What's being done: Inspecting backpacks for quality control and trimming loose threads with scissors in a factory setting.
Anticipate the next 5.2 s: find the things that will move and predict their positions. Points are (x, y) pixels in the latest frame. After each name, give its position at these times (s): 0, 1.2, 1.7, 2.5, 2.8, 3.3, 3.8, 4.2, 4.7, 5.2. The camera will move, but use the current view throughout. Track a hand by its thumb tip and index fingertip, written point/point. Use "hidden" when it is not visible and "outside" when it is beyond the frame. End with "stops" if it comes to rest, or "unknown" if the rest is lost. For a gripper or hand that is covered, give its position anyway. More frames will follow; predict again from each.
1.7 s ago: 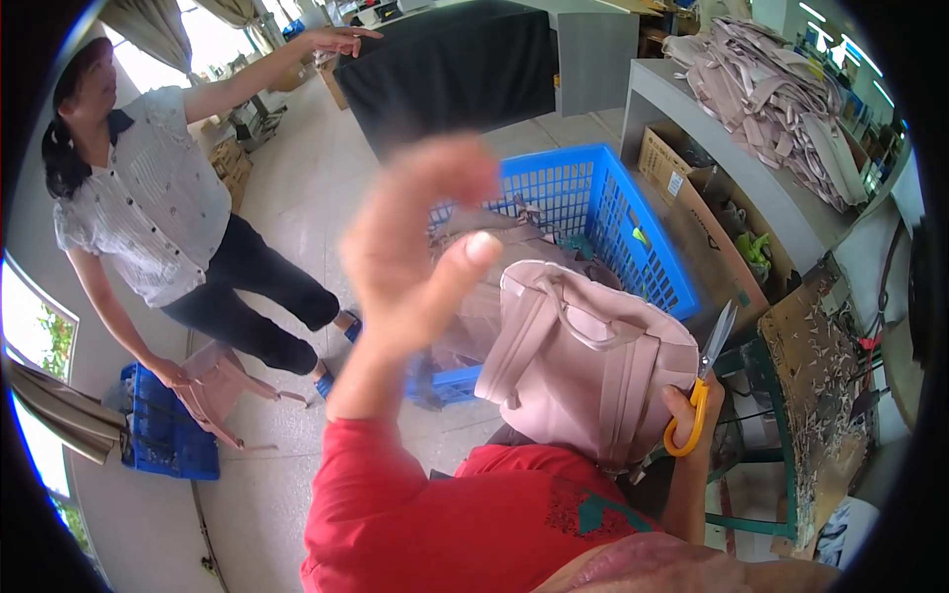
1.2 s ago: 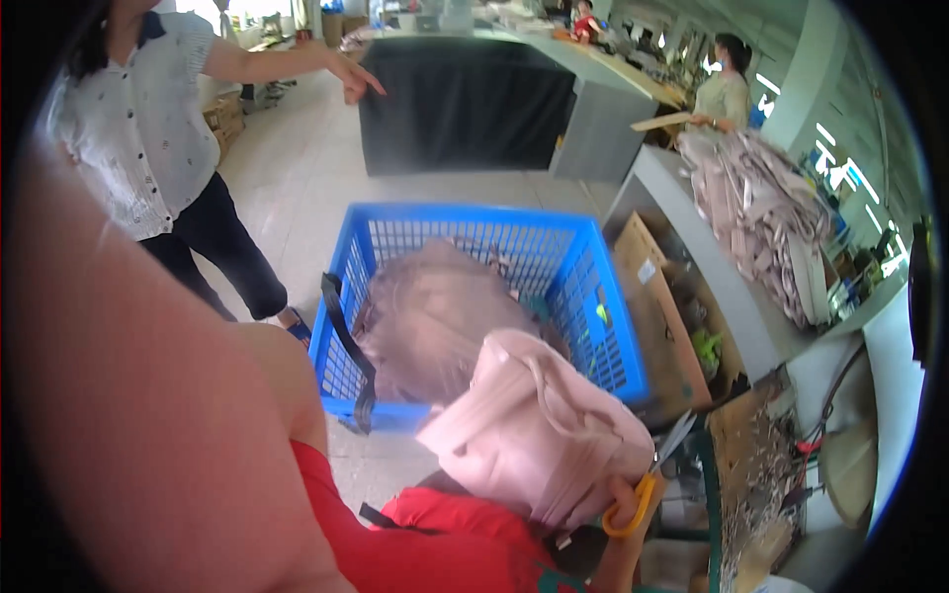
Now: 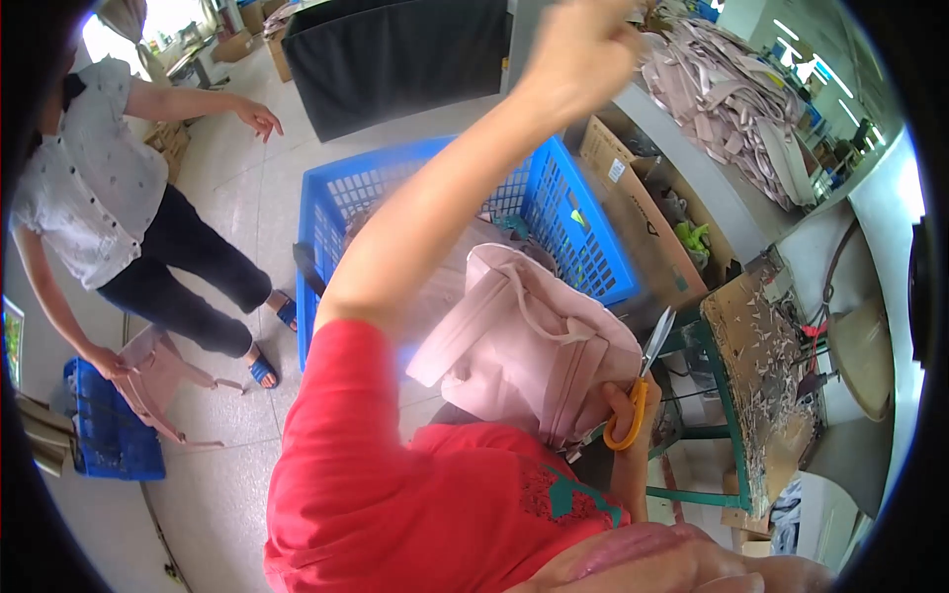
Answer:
pink backpack panel with straps: (531, 353) (565, 343) (573, 337) (691, 339) (706, 352) (716, 360) (694, 372) (592, 293) (520, 262) (521, 262)
yellow-handled scissors: (641, 381) (637, 372) (667, 376) (713, 441) (730, 444) (738, 449) (700, 471) (653, 429) (562, 458) (660, 415)
left hand: (627, 50)/(642, 9) (666, 150)/(675, 115) (525, 260)/(533, 242) (665, 250)/(668, 248) (694, 265)/(696, 261) (713, 268)/(717, 269) (680, 278)/(686, 275) (531, 225)/(540, 217) (440, 204)/(451, 206) (441, 228)/(449, 229)
right hand: (609, 387)/(618, 362) (596, 362)/(607, 346) (638, 378)/(653, 360) (696, 420)/(714, 420) (715, 420)/(728, 424) (726, 425)/(734, 431) (687, 447)/(701, 448) (632, 430)/(635, 419) (563, 463)/(564, 451) (629, 419)/(661, 399)

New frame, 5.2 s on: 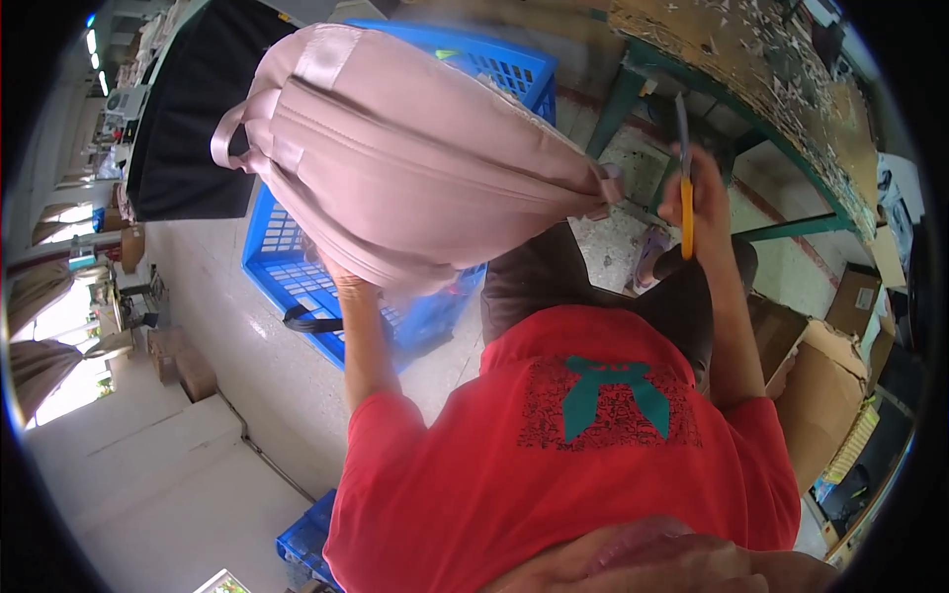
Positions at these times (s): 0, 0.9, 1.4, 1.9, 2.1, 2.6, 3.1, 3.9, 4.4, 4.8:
pink backpack panel with straps: (415, 156) (570, 176) (586, 195) (555, 193) (554, 195) (549, 196) (552, 194) stops
yellow-handled scissors: (687, 181) (730, 205) (726, 226) (710, 241) (707, 244) (697, 231) (681, 219) (657, 208) (655, 202) (652, 201)
left hand: (319, 217)/(334, 203) (486, 56)/(477, 34) (499, 71)/(482, 60) (464, 77)/(450, 68) (462, 80)/(449, 68) (464, 87)/(449, 82) (465, 96)/(451, 86) (481, 102)/(466, 87) (501, 114)/(486, 98) (505, 118)/(492, 101)
right hand: (655, 211)/(673, 160) (704, 234)/(711, 187) (708, 255)/(723, 184) (698, 282)/(709, 211) (693, 283)/(705, 219) (684, 268)/(701, 209) (664, 255)/(687, 201) (641, 244)/(666, 182) (636, 233)/(664, 176) (633, 235)/(660, 179)

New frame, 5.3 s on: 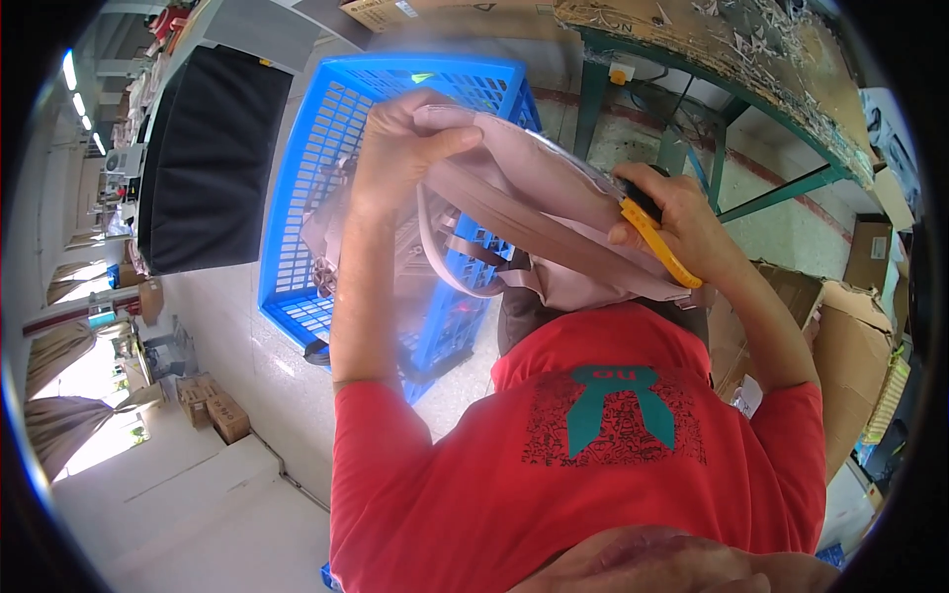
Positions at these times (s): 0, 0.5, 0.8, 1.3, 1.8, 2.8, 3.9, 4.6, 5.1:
pink backpack panel with straps: (541, 208) (545, 203) (525, 215) (505, 229) (504, 234) (491, 210) (473, 202) (481, 189) (502, 190)
yellow-handled scissors: (624, 197) (743, 171) (742, 209) (701, 264) (698, 268) (667, 268) (634, 260) hidden hidden
left hand: (476, 134)/(466, 122) (412, 123)/(401, 108) (372, 144)/(363, 132) (345, 160)/(336, 147) (345, 162)/(338, 151) (347, 152)/(338, 145) (366, 163)/(360, 150) (400, 149)/(392, 126) (471, 104)/(470, 86)
right hand: (611, 236)/(620, 178) (743, 179)/(715, 171) (727, 232)/(734, 202) (698, 319)/(687, 235) (694, 326)/(681, 240) (656, 253)/(655, 229) (628, 291)/(616, 278) (615, 258)/(614, 246) (711, 186)/(707, 157)

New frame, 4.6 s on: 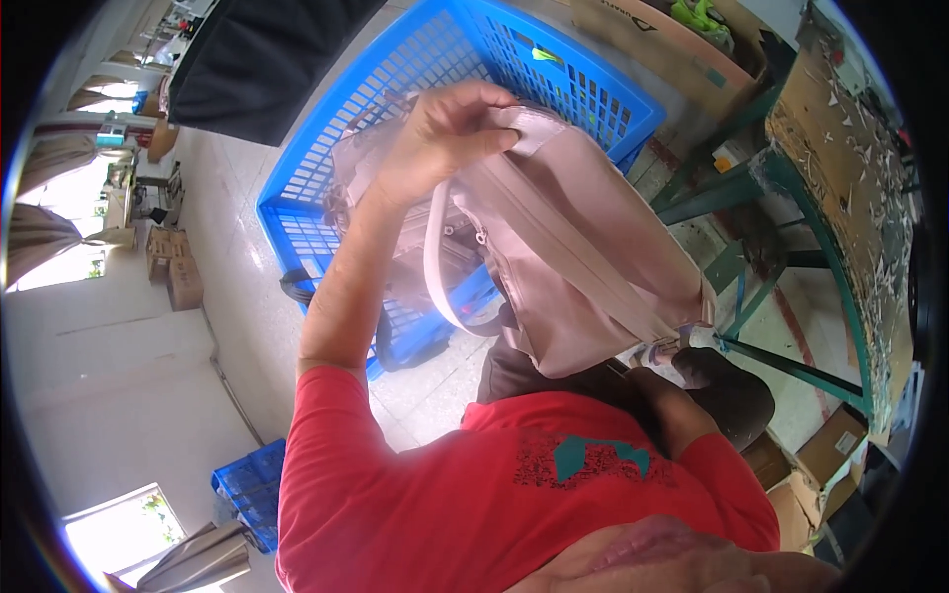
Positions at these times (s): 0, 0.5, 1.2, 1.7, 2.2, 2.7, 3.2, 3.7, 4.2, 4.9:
pink backpack panel with straps: (578, 245) (621, 287) (762, 276) (807, 208) (816, 164) (824, 160) (707, 190) (591, 244) (764, 279) (827, 286)
left hand: (511, 141)/(516, 108) (651, 167)/(667, 147) (638, 202)/(641, 158) (802, 34)/(795, 35) unknown
right hand: (631, 335)/(636, 321) (760, 336)/(773, 310) (787, 389)/(811, 357) (854, 338)/(845, 323) (843, 314)/(836, 295) (834, 313)/(826, 289) (808, 300)/(818, 281) (635, 291)/(689, 198) (861, 410)/(881, 348) (852, 412)/(864, 386)

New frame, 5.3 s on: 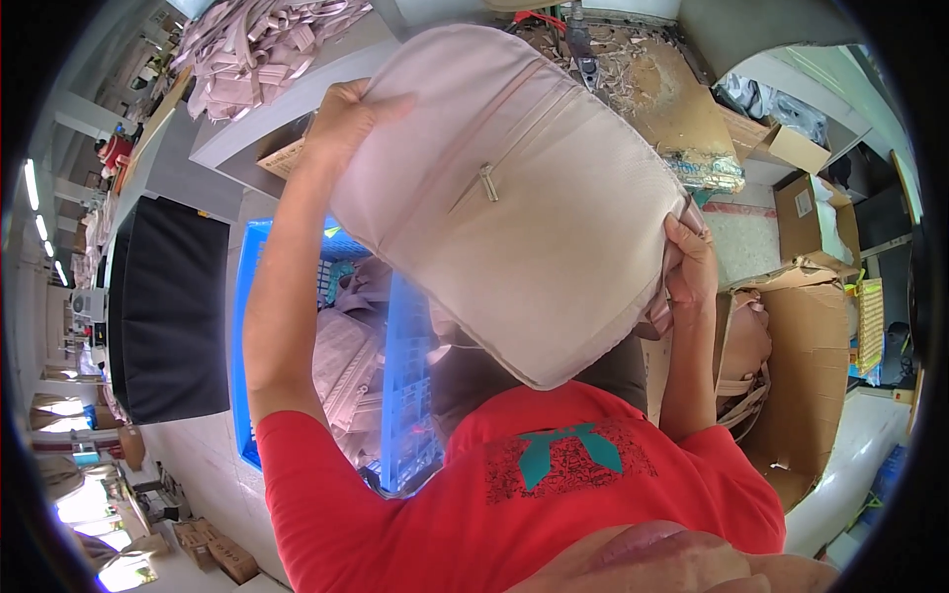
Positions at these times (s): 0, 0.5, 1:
pink backpack panel with straps: (512, 205) (527, 219) (471, 208)
left hand: (413, 103)/(406, 97) (440, 118)/(432, 106) (338, 142)/(332, 131)
right hand: (669, 220)/(665, 192) (684, 244)/(679, 219) (624, 213)/(627, 175)

